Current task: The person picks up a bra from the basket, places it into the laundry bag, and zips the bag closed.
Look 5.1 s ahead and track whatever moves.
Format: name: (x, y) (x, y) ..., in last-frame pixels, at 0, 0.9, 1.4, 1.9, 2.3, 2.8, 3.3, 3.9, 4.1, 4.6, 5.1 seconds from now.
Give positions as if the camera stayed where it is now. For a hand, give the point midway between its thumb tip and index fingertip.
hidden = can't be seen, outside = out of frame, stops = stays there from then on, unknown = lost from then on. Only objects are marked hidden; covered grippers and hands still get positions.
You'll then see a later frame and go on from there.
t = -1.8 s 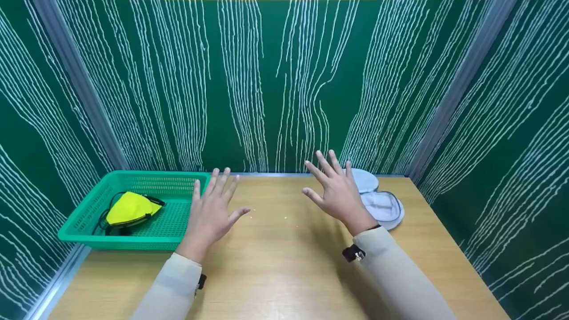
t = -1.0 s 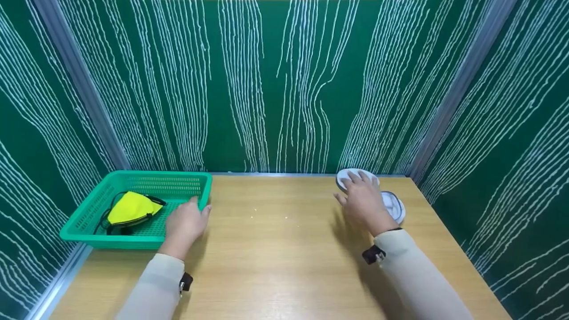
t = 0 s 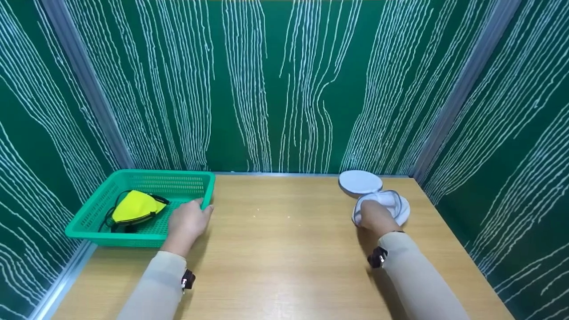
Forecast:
white mesh laundry bag: (380, 202) (367, 202) (352, 202) (342, 202) (336, 204) (327, 205) (316, 207) (305, 208) (301, 209) (296, 209) (291, 209)
right hand: (374, 219) (364, 214) (351, 217) (340, 220) (331, 221) (324, 223) (312, 225) (302, 227) (299, 229) (293, 228) (286, 228)

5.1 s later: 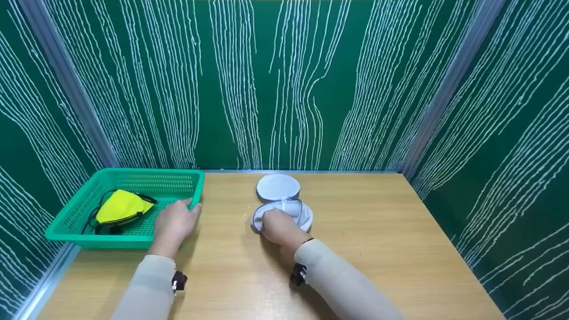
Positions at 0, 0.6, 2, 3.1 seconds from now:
left hand: (208, 199) (208, 199) (191, 192) (128, 208)
right hand: (277, 226) (272, 231) (313, 208) (312, 209)

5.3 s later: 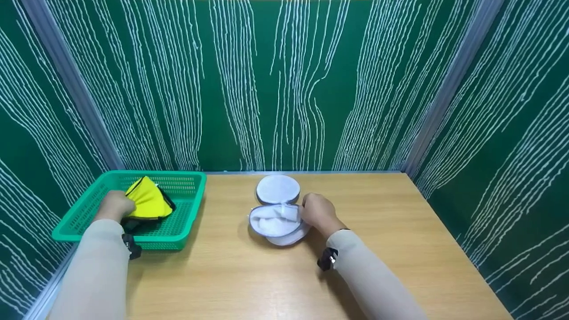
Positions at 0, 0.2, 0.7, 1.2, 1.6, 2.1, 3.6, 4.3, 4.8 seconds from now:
yellow bra with black trim: (148, 200) (151, 191) (170, 168) (204, 161) (237, 171) (268, 177) (276, 220) stops
left hand: (139, 201) (141, 190) (166, 165) (201, 157) (235, 165) (264, 172) (276, 226) (279, 221) (281, 218)
right hand: (313, 209) (312, 209) (311, 207) (310, 206) (311, 207) (310, 207) (302, 196) (299, 190) (301, 189)

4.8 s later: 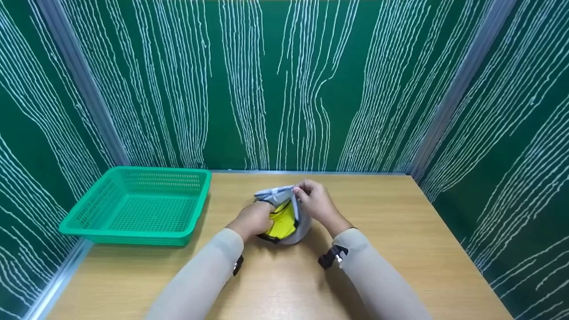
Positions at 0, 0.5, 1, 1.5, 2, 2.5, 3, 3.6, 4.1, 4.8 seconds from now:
yellow bra with black trim: (283, 221) (278, 216) (278, 216) (274, 215) (277, 210) (285, 224) (285, 223) (283, 214) stops
left hand: (286, 216) (270, 191) (270, 205) (273, 205) (280, 197) (275, 197) (285, 225) (288, 216) (279, 204) (272, 196)
right hand: (306, 189) (316, 194) (311, 197) (278, 220) (287, 219) (287, 218) (289, 220) (299, 216) (294, 214) (320, 184)

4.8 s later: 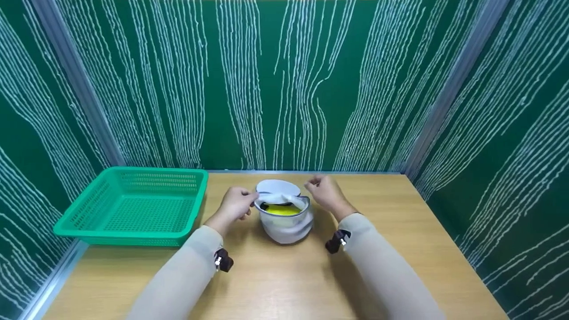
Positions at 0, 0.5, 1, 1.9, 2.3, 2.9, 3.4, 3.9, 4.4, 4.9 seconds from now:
right hand: (316, 183) (316, 187) (307, 194) (314, 187) (318, 177) (316, 176) (313, 191) (314, 204) (310, 201) (311, 196)

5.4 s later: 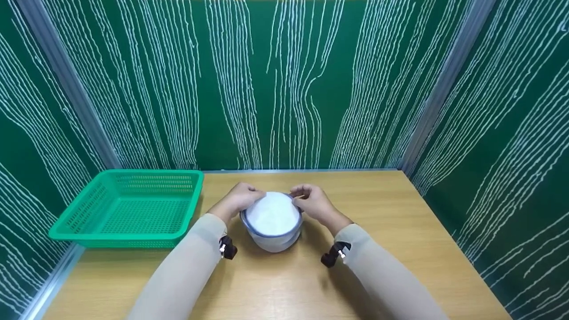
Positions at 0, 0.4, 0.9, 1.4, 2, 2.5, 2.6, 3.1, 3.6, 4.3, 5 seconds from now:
left hand: (275, 193) (275, 190) (276, 189) (276, 191) (273, 191) (267, 191) (265, 190) (262, 187) (276, 186) (286, 186) (279, 186)
right hand: (304, 195) (299, 188) (287, 187) (290, 193) (293, 187) (299, 186) (301, 186) (302, 185) (296, 183) stops

